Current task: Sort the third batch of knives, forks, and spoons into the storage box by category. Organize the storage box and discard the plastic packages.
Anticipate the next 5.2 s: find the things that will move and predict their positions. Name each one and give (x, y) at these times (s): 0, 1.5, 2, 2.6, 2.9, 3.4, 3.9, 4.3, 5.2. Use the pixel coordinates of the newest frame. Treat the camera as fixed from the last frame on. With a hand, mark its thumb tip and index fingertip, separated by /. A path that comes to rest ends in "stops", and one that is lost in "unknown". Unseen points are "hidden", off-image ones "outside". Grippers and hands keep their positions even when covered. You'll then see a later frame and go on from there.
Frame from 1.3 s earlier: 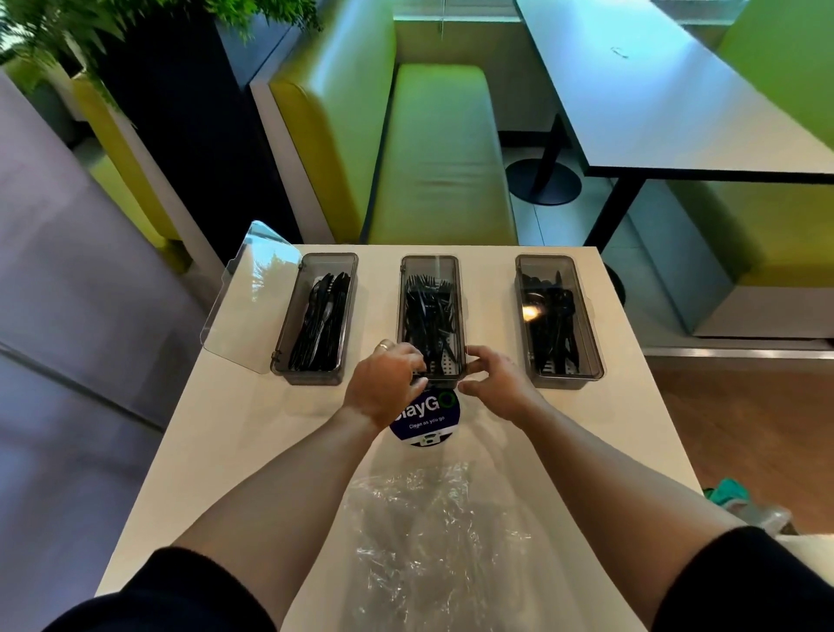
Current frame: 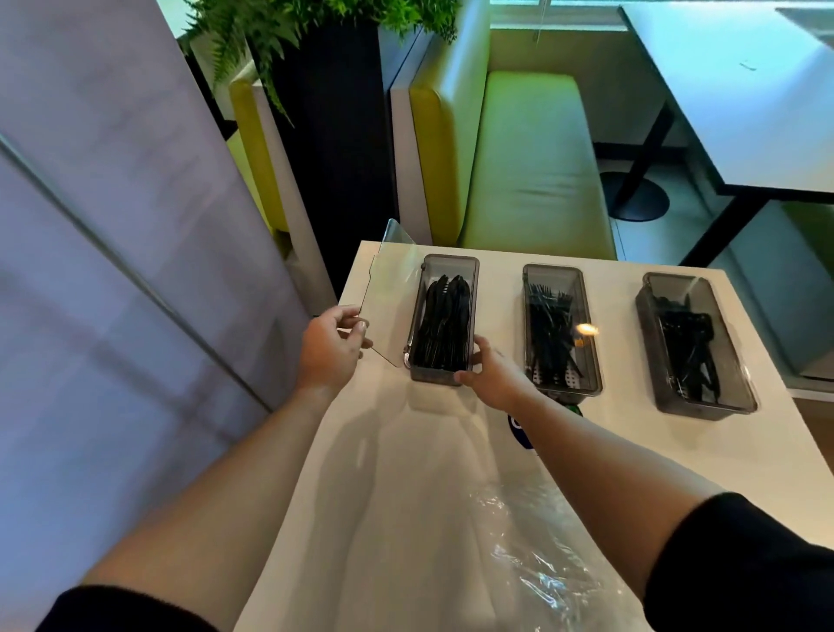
clear hinged cutlery box lid: (390, 293) (440, 307) stops
clear plastic bag: (547, 560) (547, 560) (547, 560) (565, 447) (566, 322) (574, 321) (577, 369) (545, 382) (621, 430)
left hand: (356, 325)/(357, 311) (512, 401)/(505, 390) (566, 530)/(539, 479) (562, 395)/(560, 399) (530, 297)/(522, 302) (531, 308)/(524, 314) (580, 351)/(571, 347) (525, 353)/(521, 358) (539, 401)/(588, 431)
right hand: (457, 372)/(474, 334) (544, 429)/(538, 419) (608, 537)/(597, 523) (588, 372)/(586, 366) (617, 301)/(724, 247) (669, 331)/(670, 324) (701, 364)/(700, 368) (674, 430)/(682, 428) (760, 420)/(763, 430)

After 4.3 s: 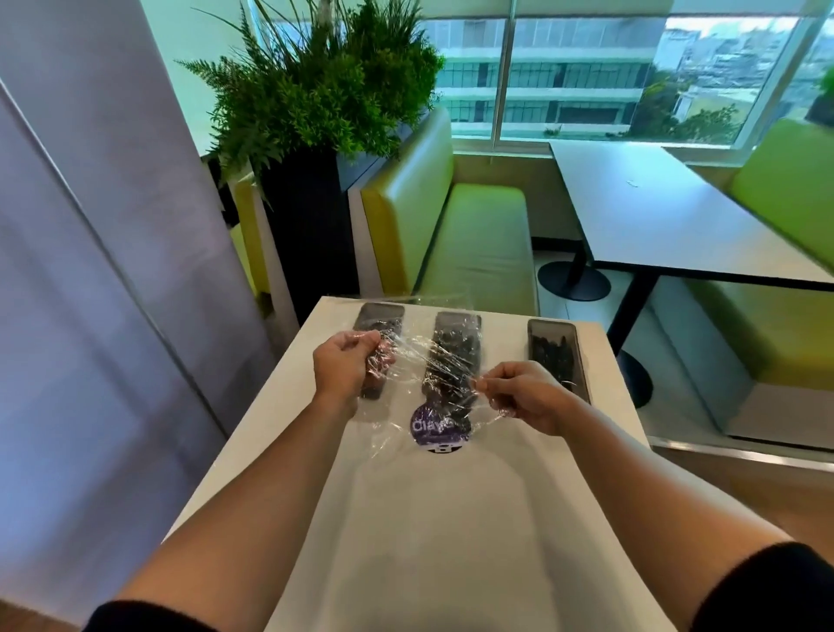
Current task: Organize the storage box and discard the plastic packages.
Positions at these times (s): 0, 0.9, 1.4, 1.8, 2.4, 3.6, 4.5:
clear plastic bag: (420, 378) (454, 405) (432, 406) (441, 383) (480, 374) (564, 401) (791, 599)
left hand: (379, 337)/(376, 339) (392, 372)/(413, 385) (445, 399)/(446, 388) (447, 351)/(443, 363) (485, 365)/(497, 357) (537, 387)/(546, 380) (764, 616)/(758, 610)
right hand: (477, 391)/(484, 390) (526, 381)/(517, 381) (482, 386)/(470, 353) (489, 366)/(486, 363) (508, 378)/(498, 375) (566, 387)/(565, 377) (785, 603)/(785, 579)

